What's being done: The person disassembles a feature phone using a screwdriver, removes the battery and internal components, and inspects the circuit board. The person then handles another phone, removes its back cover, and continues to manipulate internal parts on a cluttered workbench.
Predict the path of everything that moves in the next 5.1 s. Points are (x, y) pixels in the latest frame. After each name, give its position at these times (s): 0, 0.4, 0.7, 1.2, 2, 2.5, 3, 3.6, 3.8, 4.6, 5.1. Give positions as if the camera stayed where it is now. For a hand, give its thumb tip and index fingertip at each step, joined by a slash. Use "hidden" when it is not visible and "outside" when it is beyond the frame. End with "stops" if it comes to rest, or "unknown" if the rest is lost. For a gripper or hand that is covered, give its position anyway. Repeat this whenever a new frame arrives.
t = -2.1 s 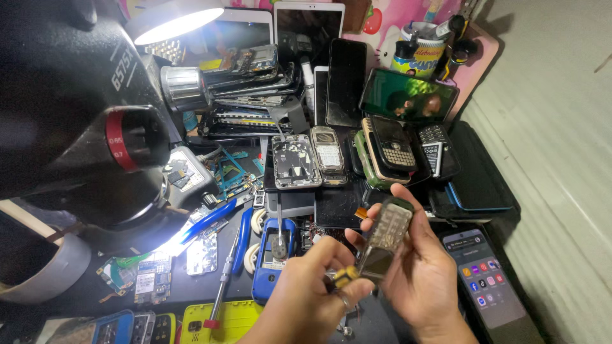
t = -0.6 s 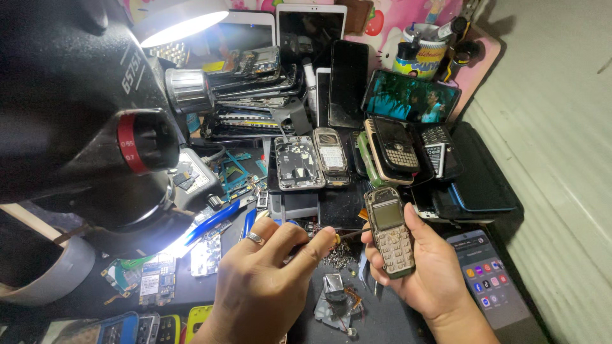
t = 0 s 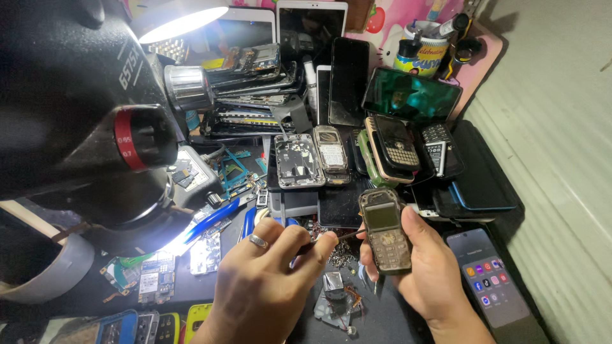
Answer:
yellow and black screwdriver: (333, 240) (333, 242) (335, 240) (334, 242) (349, 259) (338, 241) (336, 239) (333, 248) (337, 251) (342, 246) (342, 247)
phone circuit board with screen and keypad: (385, 231) (387, 231) (385, 231) (390, 234) (376, 248) (393, 225) (392, 229) (393, 233) (393, 235) (400, 237) (393, 238)
left hand: (316, 256)/(331, 235) (314, 263)/(335, 238) (315, 261)/(333, 239) (306, 256)/(330, 237) (343, 269)/(349, 248) (309, 255)/(334, 235) (311, 253)/(336, 236) (328, 265)/(343, 248) (332, 270)/(338, 261) (329, 256)/(335, 244) (329, 254)/(336, 243)
right hand: (416, 210)/(377, 218) (418, 210)/(374, 222) (415, 208)/(370, 221) (419, 209)/(376, 220) (394, 215)/(352, 223) (421, 204)/(377, 215) (422, 205)/(380, 210) (424, 209)/(375, 221) (420, 206)/(372, 230) (423, 208)/(370, 203) (417, 209)/(370, 237)

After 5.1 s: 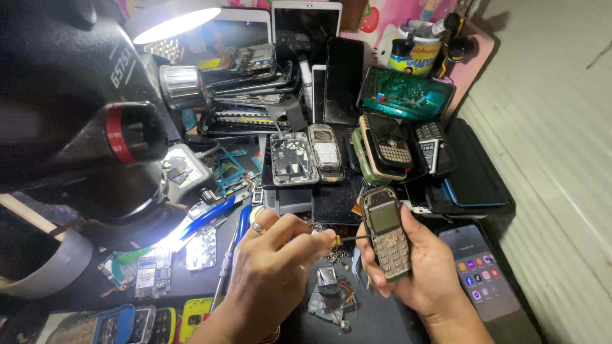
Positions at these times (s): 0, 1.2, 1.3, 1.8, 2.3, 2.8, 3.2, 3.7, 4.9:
yellow and black screwdriver: (335, 241) (338, 240) (338, 241) (320, 227) (335, 308) (321, 297) (280, 252) (241, 220) (242, 230)
phone circuit board with screen and keypad: (387, 233) (379, 236) (381, 236) (392, 218) (345, 232) (339, 229) (324, 221) (310, 218) (302, 194)
black phone back housing: hidden hidden hidden hidden (359, 246) (358, 241) (370, 231) (378, 227) (380, 234)
left hand: (322, 248)/(328, 237) (332, 249)/(332, 233) (334, 250)/(334, 233) (309, 241)/(311, 223) (352, 281)/(329, 258) (336, 267)/(295, 280) (312, 241)/(319, 244) (289, 216)/(313, 237) (286, 214)/(309, 220)
right hand: (411, 204)/(364, 232) (403, 208)/(353, 203) (405, 209)/(354, 203) (426, 202)/(375, 211) (362, 231)/(347, 199) (367, 234)/(347, 200) (384, 210)/(354, 237) (402, 201)/(364, 218) (390, 212)/(373, 209)

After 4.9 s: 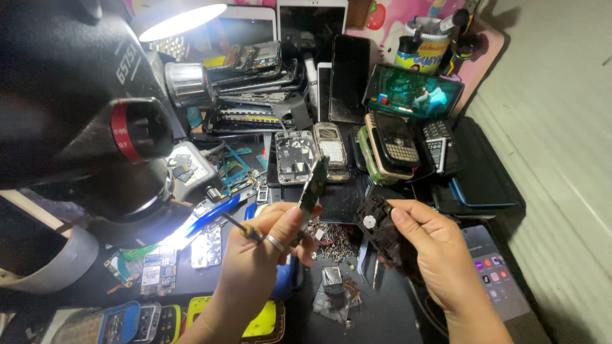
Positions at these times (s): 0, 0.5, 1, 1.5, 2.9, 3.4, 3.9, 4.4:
yellow and black screwdriver: (250, 230) (248, 245) (219, 291) (175, 304) (211, 305) (212, 303) (218, 304) (226, 306)
phone circuit board with screen and keypad: (309, 194) (304, 189) (292, 198) (266, 196) (286, 210) (287, 210) (292, 211) (296, 211)
black phone back housing: (387, 235) (341, 334) (321, 305) (248, 341) hidden hidden hidden hidden
left hand: (293, 215)/(316, 220) (288, 220)/(310, 223) (282, 247)/(258, 261) (248, 255)/(234, 262) (275, 258)/(250, 272) (276, 257)/(253, 272) (280, 257)/(252, 272) (284, 258)/(258, 272)
right hand: (397, 212)/(380, 210) (335, 329)/(326, 320) (326, 296)/(315, 283) outside outside/(221, 334) outside outside/(223, 339) outside/(239, 338)

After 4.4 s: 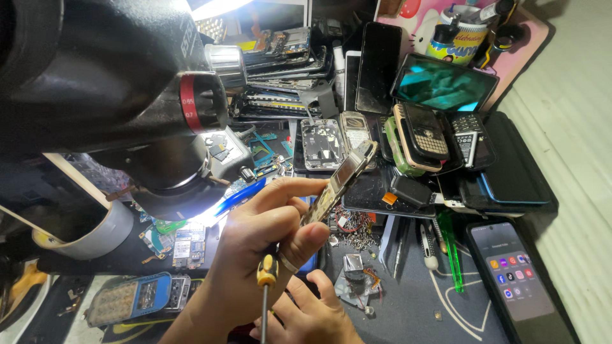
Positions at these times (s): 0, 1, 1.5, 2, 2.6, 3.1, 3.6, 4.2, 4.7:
yellow and black screwdriver: (267, 272) (282, 265) (299, 217) (305, 217) (323, 196) (334, 193) (345, 204) (353, 213) (365, 231)
phone circuit board with screen and keypad: (337, 187) (342, 188) (362, 213) (388, 214) (373, 224) (372, 227) (412, 224) (408, 227) (415, 228)
left hand: (325, 231)/(296, 244) (334, 231)/(305, 244) (348, 214)/(358, 241) (335, 212)/(330, 237) (333, 214)/(325, 211) (329, 213)/(327, 190) (339, 221)/(338, 200) (346, 229)/(345, 208) (358, 245)/(355, 226)
right hand: (253, 325)/(265, 310) (290, 297)/(292, 290) (389, 217)/(377, 198) (408, 203)/(398, 190) (390, 209)/(379, 197) (388, 212)/(377, 199) (438, 183)/(374, 189) (432, 188)/(377, 188) (439, 188)/(388, 185)

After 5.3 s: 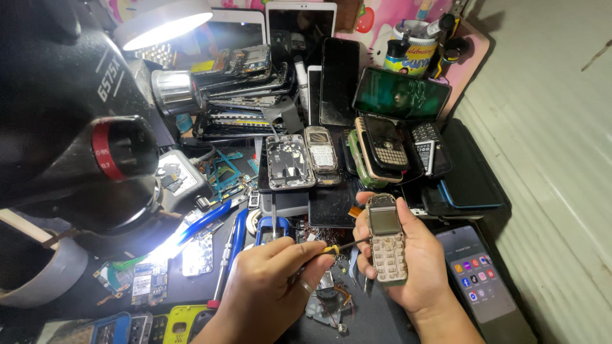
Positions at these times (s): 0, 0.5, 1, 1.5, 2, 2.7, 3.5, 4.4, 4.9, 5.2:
yellow and black screwdriver: (331, 250) (325, 242) (327, 246) (312, 232) (336, 263) (345, 263) (327, 260) hidden hidden hidden
phone circuit board with screen and keypad: (386, 239) (389, 231) (387, 225) (377, 228) (360, 244) (368, 242) (384, 231) (378, 242) (380, 249) (381, 250)
left hand: (326, 264)/(322, 249) (319, 253)/(313, 241) (323, 258)/(316, 243) (310, 245)/(293, 227) (335, 268)/(330, 252) (338, 274)/(335, 258) (338, 269)/(324, 255) (330, 269)/(343, 233) (339, 266)/(341, 232) (336, 273)/(341, 232)
right hand: (404, 199)/(360, 199) (413, 195)/(371, 186) (423, 196)/(395, 181) (407, 203)/(400, 200) (375, 224)/(371, 219) (350, 245)/(374, 217) (400, 214)/(414, 210) (372, 230)/(392, 227) (375, 238)/(402, 231) (373, 239)/(403, 233)

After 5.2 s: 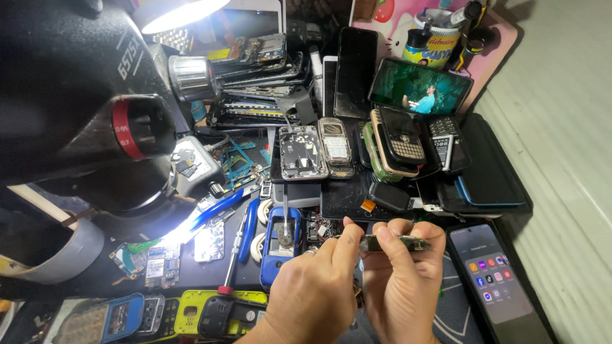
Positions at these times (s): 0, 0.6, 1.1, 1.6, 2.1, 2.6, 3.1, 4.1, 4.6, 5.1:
phone circuit board with screen and keypad: (392, 244) (391, 240) (393, 239) (394, 241) (393, 242) (393, 248) (394, 246) (388, 240) (365, 203) (384, 201)
left hand: (346, 265)/(351, 224) (344, 274)/(352, 220) (341, 273)/(349, 215) (344, 270)/(350, 217) (343, 269)/(350, 218) (344, 273)/(352, 227) (345, 280)/(358, 244) (339, 280)/(343, 263) (321, 248)/(330, 217) (320, 255)/(344, 214)
right hand: (384, 233)/(415, 228) (384, 231)/(414, 225) (394, 228)/(411, 225) (395, 228)/(412, 226) (395, 229)/(412, 227) (389, 233)/(417, 230) (382, 232)/(419, 227) (370, 247)/(400, 214) (363, 228)/(381, 186) (373, 221)/(401, 180)

